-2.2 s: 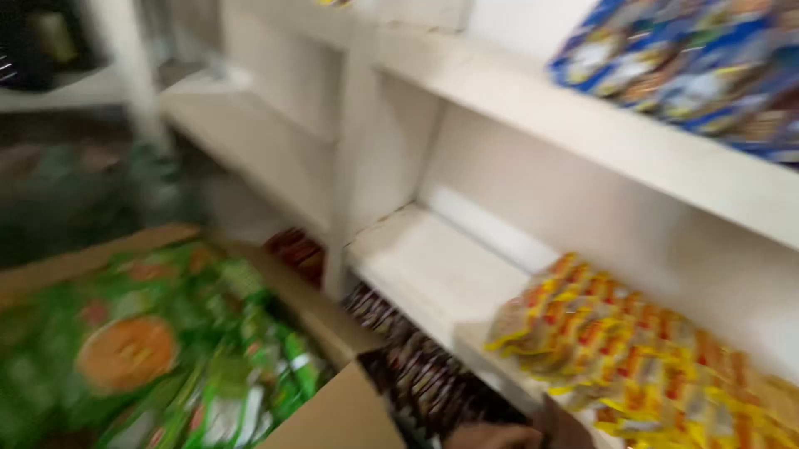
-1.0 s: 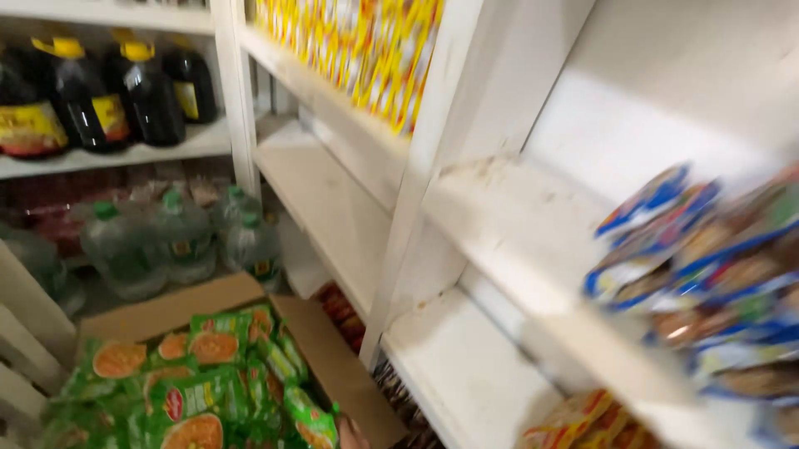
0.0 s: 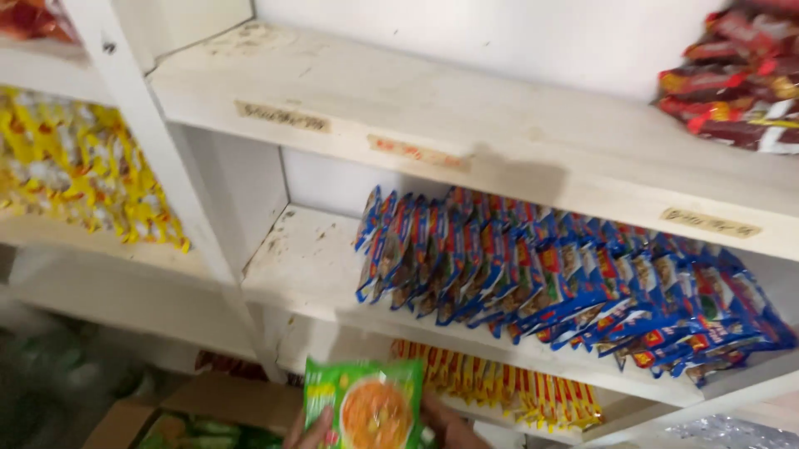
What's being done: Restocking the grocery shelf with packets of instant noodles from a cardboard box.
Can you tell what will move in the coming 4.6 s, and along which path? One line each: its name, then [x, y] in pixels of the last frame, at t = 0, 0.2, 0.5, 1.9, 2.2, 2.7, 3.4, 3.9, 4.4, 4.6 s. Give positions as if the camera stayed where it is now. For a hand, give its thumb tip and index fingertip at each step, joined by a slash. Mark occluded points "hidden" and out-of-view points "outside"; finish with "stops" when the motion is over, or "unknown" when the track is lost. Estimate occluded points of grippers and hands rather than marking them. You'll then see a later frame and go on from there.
green noodle packet: [362, 405] [305, 336] [256, 331] outside outside outside outside outside hidden hidden
green noodle packet: hidden [385, 420] [409, 328] outside outside outside outside outside hidden hidden
left hand: [325, 413]/[322, 385] [288, 369]/[276, 337] [268, 368]/[245, 349] [210, 32]/outside [197, 26]/outside [133, 20]/outside outside [157, 36]/outside outside outside
right hand: outside/[414, 387] [431, 426]/[431, 356] [411, 372]/[428, 336] [217, 50]/outside [226, 46]/outside [174, 39]/outside outside [174, 11]/outside [240, 425]/[236, 418] outside

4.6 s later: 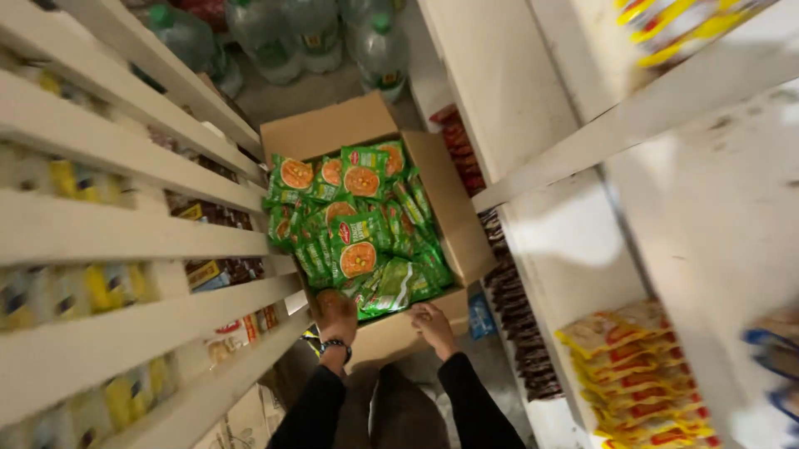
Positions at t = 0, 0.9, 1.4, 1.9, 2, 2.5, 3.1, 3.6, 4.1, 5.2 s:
pair of green noodle packets: [357, 246] [357, 246] [357, 246] [357, 246] [357, 246] [357, 246] [357, 246] [357, 246] [346, 249] [385, 300]
left hand: [357, 296]/[350, 296] [388, 331]/[397, 292] unknown
right hand: [413, 310]/[414, 301] [415, 295]/[421, 285] unknown

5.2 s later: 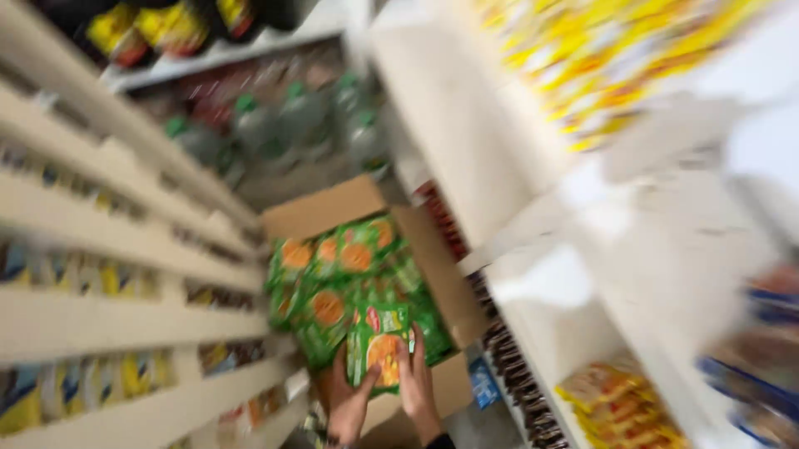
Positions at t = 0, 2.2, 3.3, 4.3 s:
pair of green noodle packets: hidden hidden [368, 332] [530, 340]
left hand: [380, 361]/[346, 339] outside [361, 346]/[350, 325] [511, 353]/[504, 308]
right hand: [403, 339]/[412, 322] outside [373, 342]/[378, 336] [576, 398]/[607, 327]

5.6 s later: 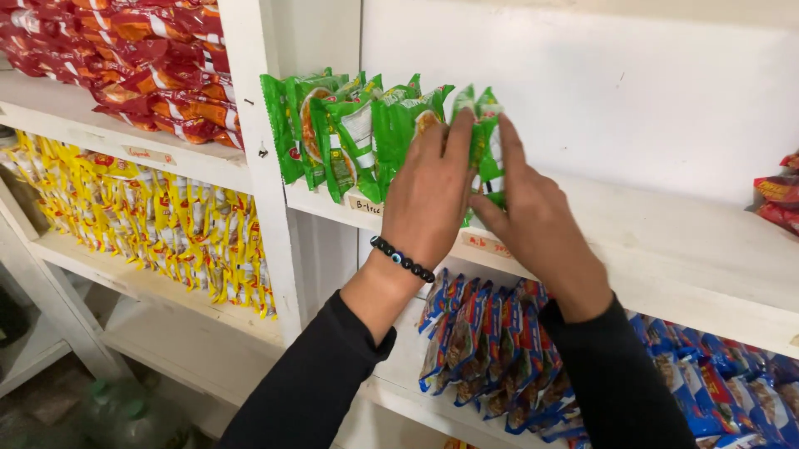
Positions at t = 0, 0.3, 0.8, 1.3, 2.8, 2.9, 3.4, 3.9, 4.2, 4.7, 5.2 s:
green noodle packet: [282, 128] [282, 128] [294, 97] [334, 92] [306, 109] stops
green noodle packet: [313, 125] [313, 125] [321, 103] [351, 96] hidden [348, 119] stops
pair of green noodle packets: [353, 143] [353, 143] [363, 127] [385, 113] stops
pair of green noodle packets: [406, 137] [406, 137] [401, 138] [420, 124] stops
pair of green noodle packets: [477, 143] [463, 149] [441, 143] [456, 125] stops
pair of green noodle packets: outside outside outside outside outside outside outside outside outside outside [249, 402]
left hand: [474, 179]/[462, 108] [428, 173]/[352, 97] [409, 175]/[308, 81] [428, 166]/[355, 68] [405, 137]/[348, 87] [353, 209]/[313, 174] outside outside outside outside outside/[221, 442]
right hand: [474, 203]/[511, 117] [442, 203]/[498, 88] [425, 185]/[439, 91] [447, 164]/[460, 90] [457, 107]/[494, 38] [473, 152]/[497, 109] outside outside outside outside outside/[284, 369]

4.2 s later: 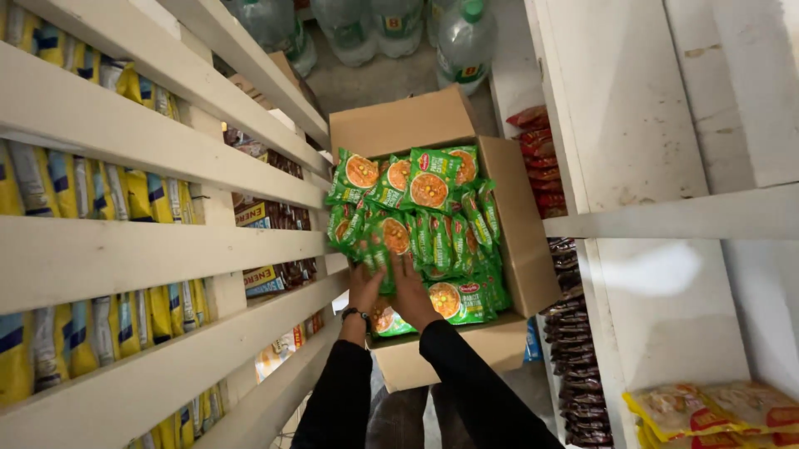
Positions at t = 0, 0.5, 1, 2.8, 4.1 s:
pair of green noodle packets: [381, 247] [410, 278] hidden hidden hidden
left hand: [384, 269]/[369, 260] [431, 350]/[418, 303] unknown
right hand: [390, 296]/[392, 253] [424, 307]/[440, 281] unknown

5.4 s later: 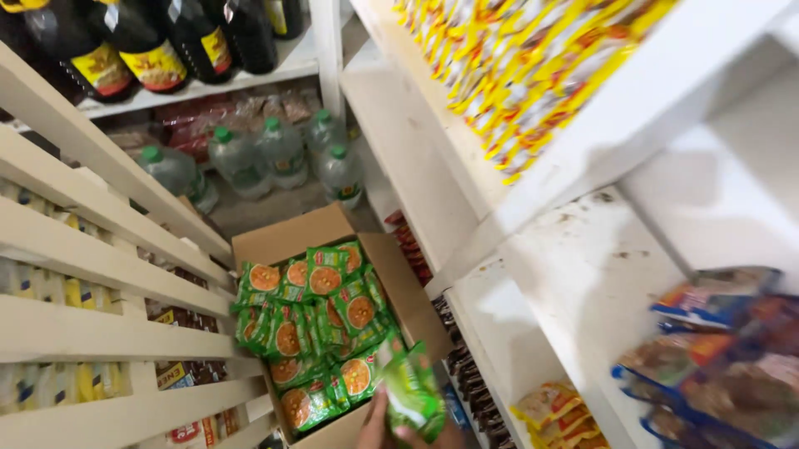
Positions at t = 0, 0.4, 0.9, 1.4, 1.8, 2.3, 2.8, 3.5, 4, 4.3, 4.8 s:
bunch of green noodle packets: [412, 387] [553, 434] hidden hidden hidden hidden hidden hidden hidden hidden hidden
bunch of green noodle packets: hidden hidden hidden hidden hidden hidden hidden [312, 314] [304, 318] [316, 319] [372, 295]
left hand: [382, 416]/[393, 404] outside/[508, 422] unknown
right hand: [402, 429]/[416, 376] outside/[605, 424] unknown

